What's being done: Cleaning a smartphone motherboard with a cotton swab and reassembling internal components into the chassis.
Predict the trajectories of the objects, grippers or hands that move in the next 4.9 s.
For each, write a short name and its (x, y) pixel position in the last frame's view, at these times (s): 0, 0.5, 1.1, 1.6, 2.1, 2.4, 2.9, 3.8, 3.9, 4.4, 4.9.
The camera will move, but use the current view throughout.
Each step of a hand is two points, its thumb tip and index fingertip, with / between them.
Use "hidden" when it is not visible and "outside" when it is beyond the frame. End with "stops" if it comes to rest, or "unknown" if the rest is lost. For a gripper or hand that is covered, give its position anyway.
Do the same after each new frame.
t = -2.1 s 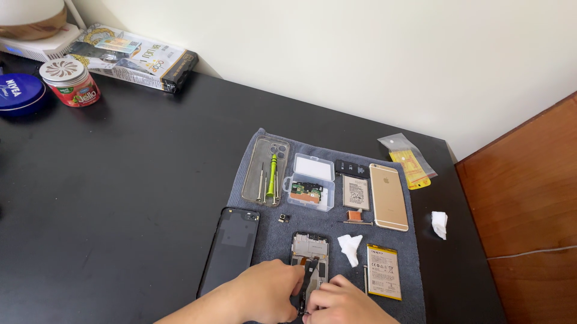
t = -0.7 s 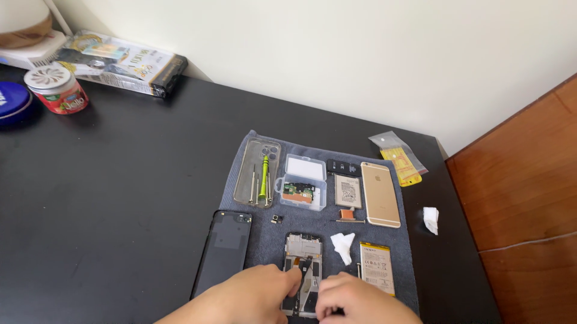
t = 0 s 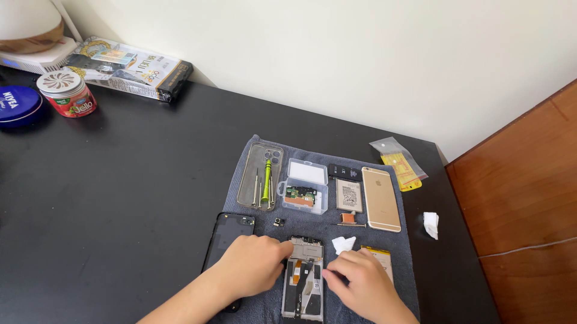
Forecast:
green motherboard with copper shield: (300, 196) (300, 196) (300, 196) (300, 196) (302, 194) (304, 195) (311, 191) (334, 252) (333, 253) (318, 230) (319, 232)
crumpled white tissue: (343, 244) (343, 244) (343, 244) (343, 244) (343, 244) (343, 244) (343, 244) (343, 244) (343, 244) (343, 244) (356, 252)
left hand: (277, 262)/(276, 259) (270, 240)/(264, 237) (265, 243)/(265, 244) (260, 245)/(267, 245) (268, 249)/(276, 242) (268, 249)/(275, 243) (268, 246)/(272, 241) (314, 252)/(318, 245) (316, 255)/(322, 249) (303, 235)/(297, 241) (304, 239)/(299, 237)
right hand: (325, 272)/(332, 278) (344, 257)/(350, 266) (347, 250)/(346, 252) (325, 208)/(324, 206) (314, 203)/(314, 192) (315, 205)/(319, 195) (333, 193)/(330, 194) (350, 255)/(355, 252) (350, 257)/(353, 249) (353, 252)/(343, 225) (357, 263)/(373, 262)

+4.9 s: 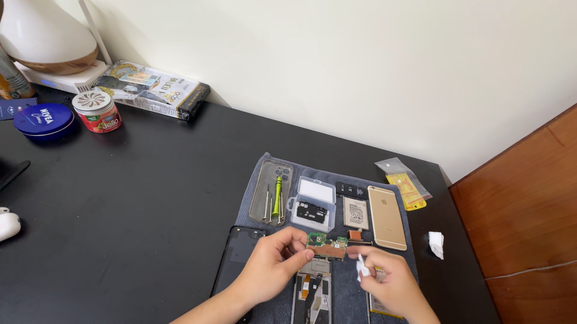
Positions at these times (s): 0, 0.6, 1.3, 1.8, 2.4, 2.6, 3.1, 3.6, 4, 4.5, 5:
green motherboard with copper shield: (326, 247) (327, 249) (335, 262) (329, 264) (325, 264) (324, 266) (322, 272) stops
crumpled white tissue: (362, 268) (359, 257) (356, 257) (349, 260) (362, 257) (346, 270) (331, 270) (324, 276) stops
left hand: (311, 253)/(307, 251) (312, 256)/(308, 254) (323, 285)/(329, 243) (318, 278)/(321, 248) (315, 279)/(317, 248) (317, 281)/(318, 250) (322, 287)/(320, 257) (320, 284)/(321, 258) (322, 288)/(323, 260) stops
right hand: (363, 280)/(379, 279) (362, 266)/(360, 265) (355, 264)/(358, 263) (350, 267)/(353, 267) (360, 266)/(361, 260) (343, 279)/(341, 274) (338, 280)/(331, 277) (335, 283)/(326, 280) (338, 283)/(329, 280) (335, 286)/(327, 281) (337, 287)/(328, 284)

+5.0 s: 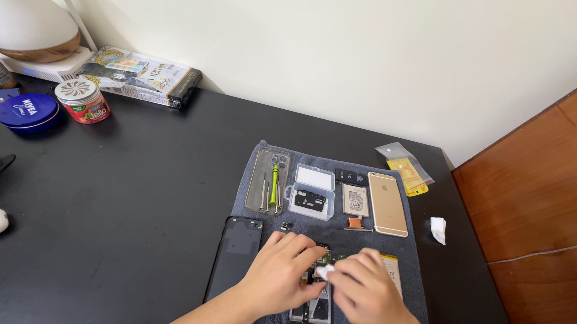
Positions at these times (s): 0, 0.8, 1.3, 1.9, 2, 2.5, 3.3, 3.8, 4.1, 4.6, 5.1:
crumpled white tissue: (325, 271) (328, 263) (329, 263) (332, 266) (337, 265) (333, 267) (340, 258) (330, 270) (326, 270) (327, 270) (335, 259)
right hand: (336, 277)/(327, 274) (337, 272)/(331, 269) (340, 271)/(331, 270) (343, 272)/(334, 272) (350, 270)/(340, 272) (343, 276)/(334, 273) (353, 264)/(342, 262) (340, 277)/(331, 275) (335, 280)/(326, 274) (337, 279)/(328, 273) (348, 268)/(337, 263)

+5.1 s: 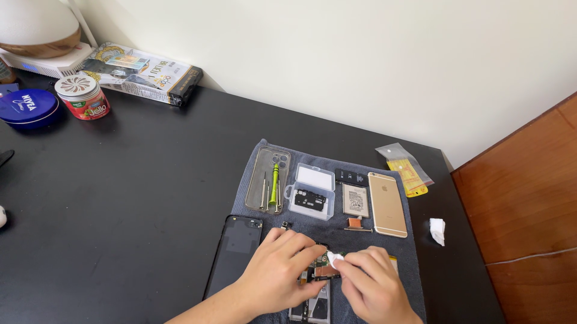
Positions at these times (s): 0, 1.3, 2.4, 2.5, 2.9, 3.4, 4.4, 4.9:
green motherboard with copper shield: (324, 267) (325, 258) (323, 261) (323, 261) (323, 261) (324, 253) (318, 276) (315, 272)
crumpled white tissue: (334, 258) (343, 256) (334, 263) (339, 258) (336, 261) (337, 266) (329, 269) (328, 266)
left hand: (325, 278)/(324, 250) (326, 275)/(320, 243) (324, 275)/(321, 246) (322, 275)/(320, 246) (321, 273)/(320, 246) (324, 269)/(317, 237) (320, 279)/(329, 250) (325, 284)/(332, 254)
right hand: (348, 268)/(337, 263) (352, 263)/(344, 262) (344, 270)/(335, 268) (347, 265)/(339, 262) (347, 269)/(338, 266) (348, 276)/(340, 273) (334, 279)/(327, 272) (332, 274)/(325, 268)

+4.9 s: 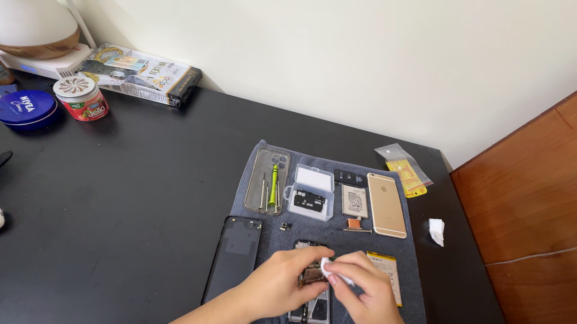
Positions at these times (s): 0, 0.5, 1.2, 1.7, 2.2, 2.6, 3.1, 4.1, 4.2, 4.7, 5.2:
crumpled white tissue: (327, 267) (341, 257) (332, 266) (336, 262) (329, 270) (328, 267) (327, 272) (315, 283) (317, 280) (317, 285) (313, 286)
right hand: (331, 275)/(324, 268) (347, 270)/(342, 259) (341, 276)/(335, 272) (349, 272)/(340, 269) (338, 280)/(331, 275) (338, 279)/(331, 273) (337, 283)/(329, 273) (327, 287)/(327, 284) (330, 283)/(328, 281) (330, 286)/(327, 283) (329, 290)/(325, 288)

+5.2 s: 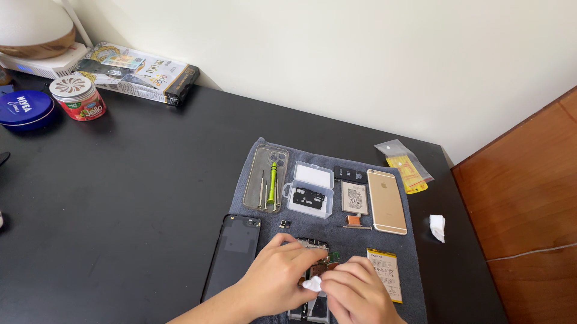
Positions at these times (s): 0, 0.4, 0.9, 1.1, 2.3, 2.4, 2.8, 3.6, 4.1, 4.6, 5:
crumpled white tissue: (312, 283) (331, 279) (333, 261) (330, 263) (332, 261) (332, 261) (329, 263) (331, 262) stops
right hand: (328, 288)/(324, 286) (352, 281)/(338, 281) (351, 267)/(335, 262) (347, 269)/(331, 261) (349, 267)/(333, 260) (351, 267)/(335, 260) (347, 269)/(332, 262) (350, 268)/(333, 262) stops

